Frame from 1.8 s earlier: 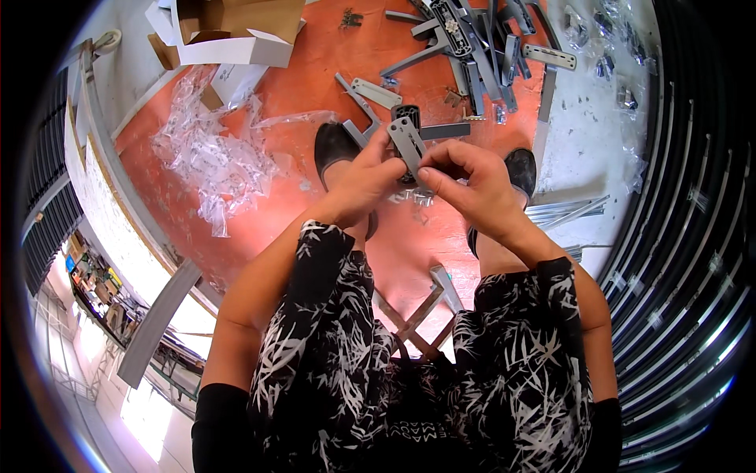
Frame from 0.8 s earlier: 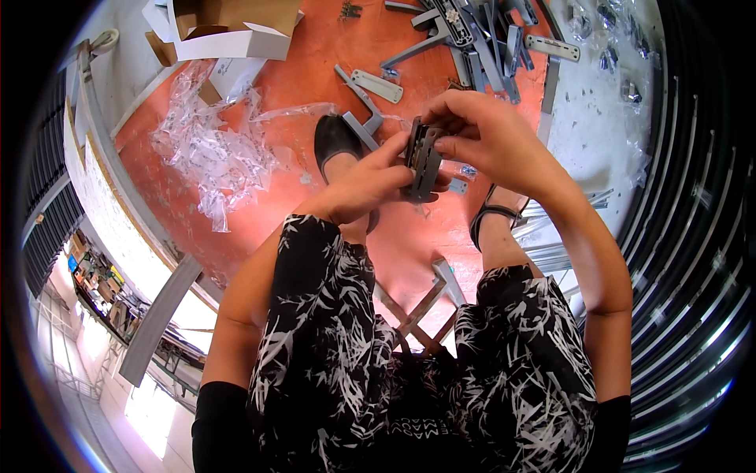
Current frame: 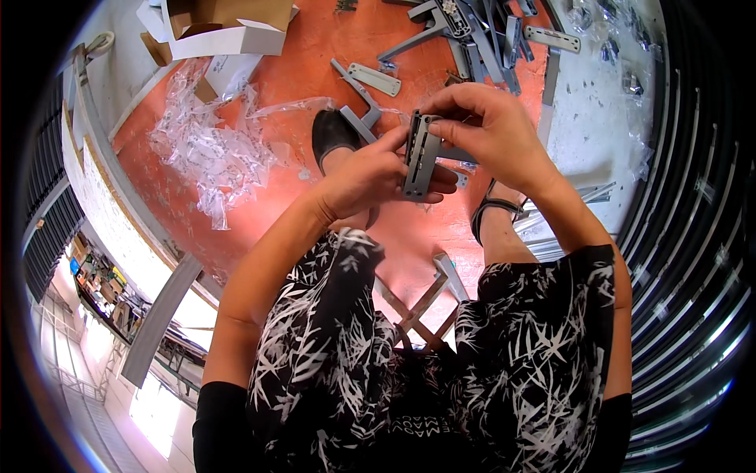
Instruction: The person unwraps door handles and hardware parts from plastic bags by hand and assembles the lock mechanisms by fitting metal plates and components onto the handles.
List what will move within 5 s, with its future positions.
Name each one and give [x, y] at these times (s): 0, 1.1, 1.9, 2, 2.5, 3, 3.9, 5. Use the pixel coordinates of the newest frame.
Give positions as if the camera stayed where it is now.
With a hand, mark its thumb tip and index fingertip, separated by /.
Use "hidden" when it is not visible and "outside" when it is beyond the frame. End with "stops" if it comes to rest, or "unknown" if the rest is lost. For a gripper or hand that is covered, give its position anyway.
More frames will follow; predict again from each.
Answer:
grey door handle: [413, 144] [423, 147] [573, 87] [569, 81] [580, 89] stops
grey slotted cover plate: [422, 157] [429, 153] [565, 98] [560, 90] hidden hidden hidden hidden
grey door handle: hidden hidden hidden hidden hidden [469, 82] [435, 136] [358, 125]
left hand: [417, 164]/[437, 130] [433, 177]/[444, 140] [375, 131]/[378, 123] [372, 129]/[375, 124] [370, 109]/[373, 107] [418, 108]/[422, 107] [426, 142]/[433, 114] [368, 142]/[363, 118]
right hand: [437, 126]/[427, 111] [436, 140]/[430, 112] [569, 80]/[574, 76] [572, 76]/[579, 72] [484, 87]/[502, 70] [470, 105]/[487, 91] [458, 176]/[455, 172] [442, 147]/[447, 140]

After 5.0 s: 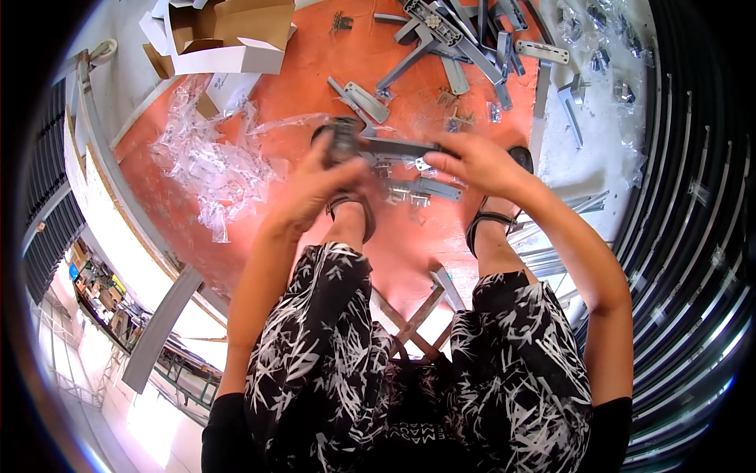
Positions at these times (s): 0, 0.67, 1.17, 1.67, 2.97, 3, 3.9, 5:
grey door handle: [352, 143] [311, 139] [321, 136] [297, 157] [386, 122] [386, 123] [365, 139] [391, 134]
grey slotted cover plate: [425, 163] [429, 163] [451, 147] [451, 147] hidden hidden [441, 148] [390, 159]
left hand: [361, 160]/[357, 137] [312, 130]/[316, 122] [320, 126]/[331, 124] [261, 146]/[300, 140] [363, 123]/[399, 116] [363, 125]/[397, 115] [364, 151]/[374, 124] [391, 165]/[396, 134]
right hand: [434, 163]/[439, 156] [441, 158]/[438, 151] [449, 175]/[447, 173] [443, 174]/[444, 171] [393, 144]/[410, 147] [391, 145]/[408, 148] [461, 148]/[460, 144] [404, 173]/[404, 164]

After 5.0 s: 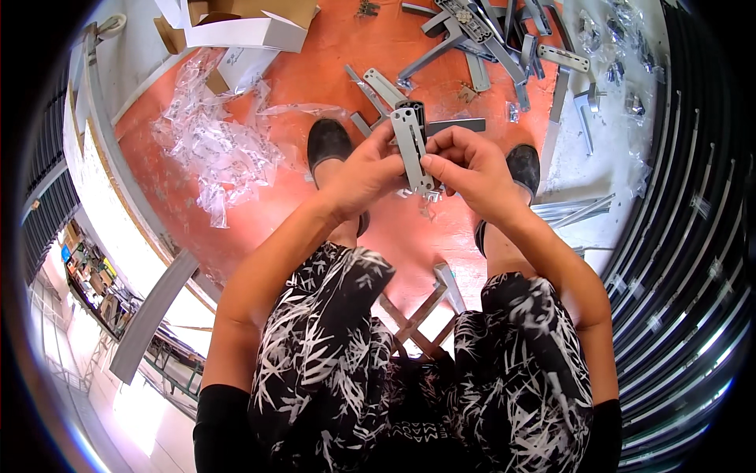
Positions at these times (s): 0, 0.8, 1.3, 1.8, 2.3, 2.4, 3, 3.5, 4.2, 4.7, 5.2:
grey door handle: [416, 123] [416, 155] [414, 152] [411, 155] [419, 151] [423, 152] [423, 160] [568, 127] [574, 139] stops
grey slotted cover plate: [412, 149] [426, 171] [424, 164] [419, 165] [414, 156] [419, 156] [417, 165] [561, 136] stops
grey door handle: [370, 109] [370, 109] [370, 109] [370, 109] [370, 109] [370, 109] [370, 109] [370, 109] [379, 127] [376, 137] [412, 107]
left hand: [415, 154]/[418, 124] [420, 165]/[432, 132] [414, 169]/[430, 136] [411, 168]/[431, 132] [422, 173]/[428, 134] [426, 175]/[435, 138] [424, 181]/[433, 150] [369, 144]/[373, 128] [380, 127]/[356, 109] [365, 148]/[371, 139] [385, 126]/[387, 108]
right hand: [428, 163]/[427, 154] [427, 140]/[420, 131] [424, 127]/[418, 118] [423, 124]/[420, 113] [434, 108]/[428, 89] [440, 113]/[431, 96] [425, 138]/[423, 126] [568, 118]/[570, 109] [467, 129]/[465, 118] [446, 133]/[448, 125] [431, 135]/[409, 134]

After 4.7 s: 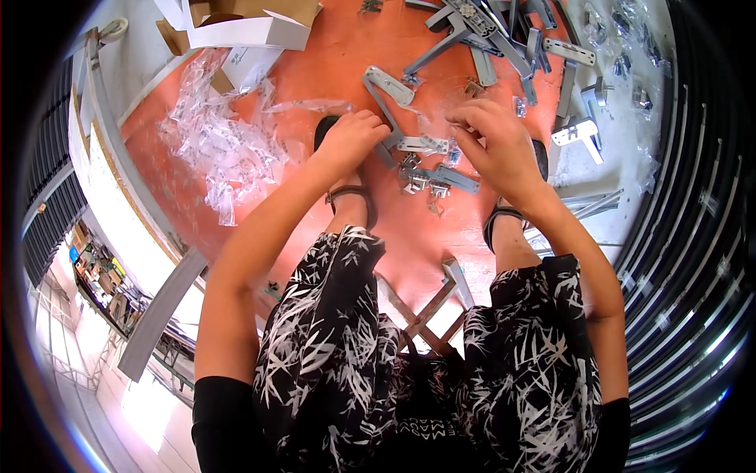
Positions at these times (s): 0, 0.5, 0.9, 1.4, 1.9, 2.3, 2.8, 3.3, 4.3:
grey door handle: [386, 132] [407, 106] [414, 117] [423, 145] [369, 107] [365, 109] [366, 108] [363, 109] [371, 114]
grey slotted cover plate: [456, 179] [456, 179] [456, 179] [456, 179] [456, 179] [467, 141] [480, 147] stops
left hand: [375, 144]/[381, 135] [395, 122]/[397, 103] [417, 120]/[423, 102] [430, 171]/[432, 138] [330, 87]/[376, 98] [329, 93]/[371, 101] [339, 91]/[382, 101] [334, 96]/[379, 105] [343, 98]/[384, 109]
right hand: [457, 129]/[458, 121] [442, 130]/[419, 130] [422, 168]/[411, 143] [447, 179]/[443, 158] [467, 182]/[469, 170] [469, 164]/[468, 156] [435, 154]/[433, 148] [489, 111]/[489, 102] [507, 122]/[509, 118]

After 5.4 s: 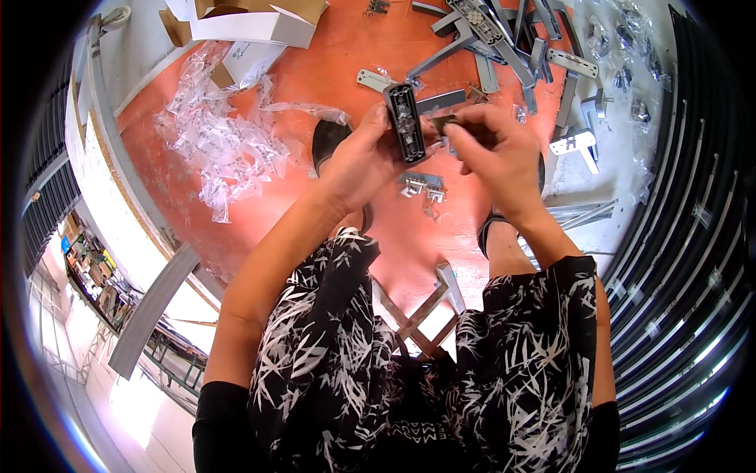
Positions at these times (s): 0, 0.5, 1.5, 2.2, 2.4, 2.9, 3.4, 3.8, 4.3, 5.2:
grey door handle: [408, 121] [417, 113] [390, 123] [389, 122] [393, 122] [391, 121] [385, 120] [383, 121] [386, 120] [372, 115]
grey slotted cover plate: hidden hidden [467, 149] [491, 160] [487, 163] [485, 157] [485, 156] [485, 155] [485, 154] hidden
small metal lock component: [444, 124] [423, 124] [390, 125] [388, 123] [391, 122] [391, 122] [385, 121] [382, 122] [384, 120] [369, 116]
left hand: [376, 103]/[413, 105] [397, 110]/[426, 110] [393, 136]/[397, 112] [390, 136]/[396, 106] [391, 133]/[394, 107] [392, 133]/[393, 107] [386, 131]/[390, 105] [383, 132]/[386, 107] [386, 130]/[388, 106] [368, 131]/[372, 104]
right hand: [454, 129]/[453, 123] [426, 139]/[427, 122] [486, 157]/[482, 146] [512, 163]/[509, 153] [502, 164]/[498, 154] [500, 156]/[497, 149] [501, 162]/[497, 156] [504, 158]/[499, 150] [505, 161]/[501, 152] [548, 140]/[544, 125]

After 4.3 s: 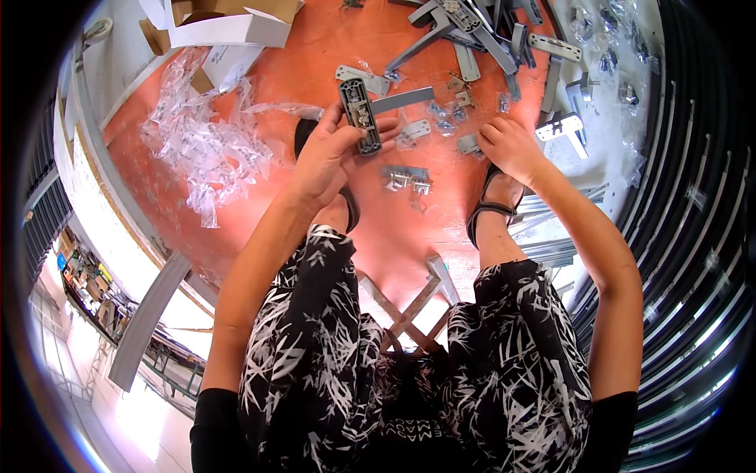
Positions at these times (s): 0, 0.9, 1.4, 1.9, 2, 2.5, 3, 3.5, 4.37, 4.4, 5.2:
grey door handle: [363, 115] [349, 110] [339, 109] [348, 107] [347, 107] [353, 112] [365, 117] [360, 116] [362, 123] [364, 123] [358, 125]
grey slotted cover plate: [469, 143] hidden hidden [527, 75] [527, 75] [519, 88] [504, 102] [514, 111] [510, 105] [513, 107] [527, 117]
small metal lock component: [361, 115] [346, 111] [336, 111] [346, 109] [345, 109] [351, 114] [364, 119] [359, 118] [360, 126] [362, 126] [356, 128]
left hand: [363, 124]/[365, 100] [345, 126]/[348, 99] [343, 121]/[347, 89] [345, 125]/[348, 96] [347, 125]/[350, 96] [349, 128]/[353, 98] [363, 132]/[368, 101] [359, 131]/[364, 105] [360, 139]/[364, 113] stops
right hand: [489, 149]/[485, 140] [530, 125]/[525, 109] [537, 169]/[539, 153] [552, 104]/[554, 93] [536, 92]/[542, 82] [512, 100]/[525, 90] [510, 119]/[517, 106] [516, 116]/[518, 105] [515, 112]/[521, 110] [520, 112]/[528, 111] [521, 123]/[524, 132]

